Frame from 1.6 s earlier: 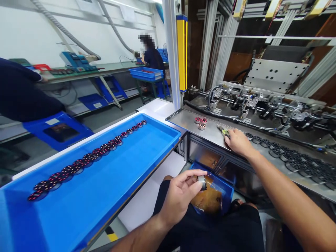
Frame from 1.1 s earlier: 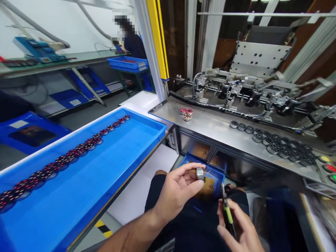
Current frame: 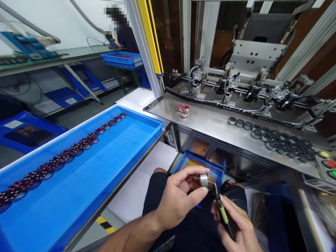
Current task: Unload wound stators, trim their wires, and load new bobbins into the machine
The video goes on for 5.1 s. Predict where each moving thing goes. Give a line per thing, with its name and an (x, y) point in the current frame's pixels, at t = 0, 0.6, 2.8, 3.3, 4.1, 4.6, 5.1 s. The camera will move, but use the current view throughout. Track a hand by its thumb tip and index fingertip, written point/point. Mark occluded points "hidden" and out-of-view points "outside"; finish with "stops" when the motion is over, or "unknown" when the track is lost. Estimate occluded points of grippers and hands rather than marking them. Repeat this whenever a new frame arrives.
green and black wire cutters: (222, 210) (221, 215) (223, 219) (221, 167) (220, 124) (209, 118) (203, 118)
copper-wound stator: (204, 181) (205, 185) (204, 189) (203, 190) (178, 189) (143, 190) (100, 135)
left hand: (207, 190)/(207, 173) (204, 193)/(209, 183) (197, 196)/(198, 196) (196, 196)/(199, 196) (166, 190)/(180, 173) (137, 200)/(141, 172) (107, 132)/(104, 129)
right hand: (223, 221)/(215, 196) (224, 224)/(215, 198) (221, 231)/(202, 219) unknown

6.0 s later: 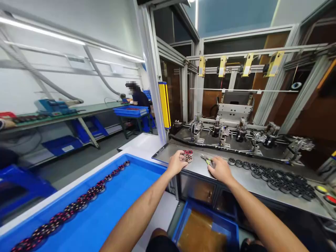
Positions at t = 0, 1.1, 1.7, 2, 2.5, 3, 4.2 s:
green and black wire cutters: (208, 162) (213, 168) stops
copper-wound stator: (185, 158) (218, 234) (217, 242) (222, 241) (228, 248) (226, 240) (227, 250)
left hand: (186, 157)/(184, 154) (217, 246)/(209, 222) outside/(208, 225) (224, 251)/(215, 223) outside/(223, 221) outside/(230, 227) outside/(230, 234)
right hand: (208, 165)/(210, 161) (225, 237)/(231, 251) outside outside outside outside (239, 244)/(238, 247)

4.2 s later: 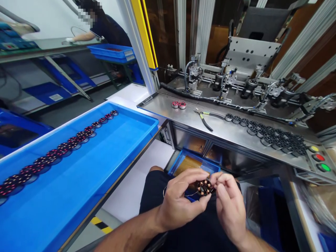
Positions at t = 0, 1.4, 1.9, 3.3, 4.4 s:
copper-wound stator: (205, 188) (205, 194) (206, 195) (212, 190) (214, 198)
left hand: (207, 193)/(210, 178) (207, 209)/(213, 186) (209, 209)/(215, 186) (204, 198)/(212, 184) (220, 219)/(213, 188)
right hand: (217, 185)/(217, 187) (220, 198)/(219, 195) (223, 212)/(221, 209) (226, 194)/(223, 199) (225, 190)/(224, 206)

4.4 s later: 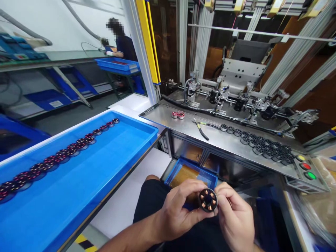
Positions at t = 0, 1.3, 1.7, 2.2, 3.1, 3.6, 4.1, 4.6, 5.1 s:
copper-wound stator: (208, 200) (212, 201) (211, 198) (205, 209) (199, 190) (200, 179) (202, 184) (199, 179) (210, 194)
left hand: (213, 219)/(206, 190) (211, 207)/(212, 195) (212, 215)/(209, 192) (197, 202)/(213, 219) (182, 190)/(191, 172) (200, 197)/(199, 173) (203, 197)/(201, 178) (197, 194)/(194, 178) (209, 217)/(207, 180)
right hand: (218, 194)/(217, 209) (230, 217)/(230, 196) (223, 204)/(220, 203) (214, 210)/(211, 212) (216, 186)/(215, 197) (218, 181)/(217, 191) (218, 182)/(217, 193) (207, 190)/(198, 202) (208, 203)/(213, 188)

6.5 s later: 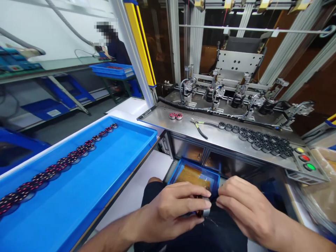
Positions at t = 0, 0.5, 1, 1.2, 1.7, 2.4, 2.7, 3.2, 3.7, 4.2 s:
green and black wire cutters: (199, 126) (199, 126) (196, 125) (196, 126) (215, 152) (206, 206) stops
copper-wound stator: (203, 207) (192, 198) (169, 183) (165, 178) (171, 180) (185, 180) (185, 179) (183, 183) (184, 184) (189, 188)
left hand: (200, 218)/(217, 206) (190, 206)/(199, 192) (171, 190)/(172, 174) (167, 187)/(168, 172) (170, 177)/(174, 172) (189, 188)/(188, 172) (189, 188)/(187, 172) (183, 187)/(184, 178) (185, 192)/(187, 182) (188, 198)/(190, 186)
right hand: (226, 203)/(219, 209) (207, 208)/(198, 212) (193, 127)/(195, 122) (196, 127)/(197, 125) (214, 160)/(208, 149) (207, 219)/(200, 195) (207, 218)/(198, 195) (209, 221)/(198, 197) (212, 218)/(199, 195) (208, 217)/(198, 192)

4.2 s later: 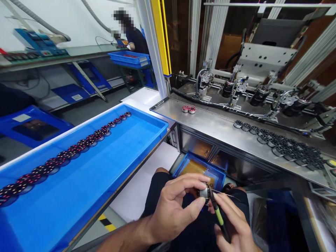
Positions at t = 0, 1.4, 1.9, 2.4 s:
green and black wire cutters: (217, 212) hidden hidden (214, 119)
copper-wound stator: (204, 192) (202, 188) (196, 182) (180, 186)
left hand: (202, 201)/(207, 190) (196, 193)/(200, 185) (194, 192)/(191, 175) (170, 194)/(180, 166)

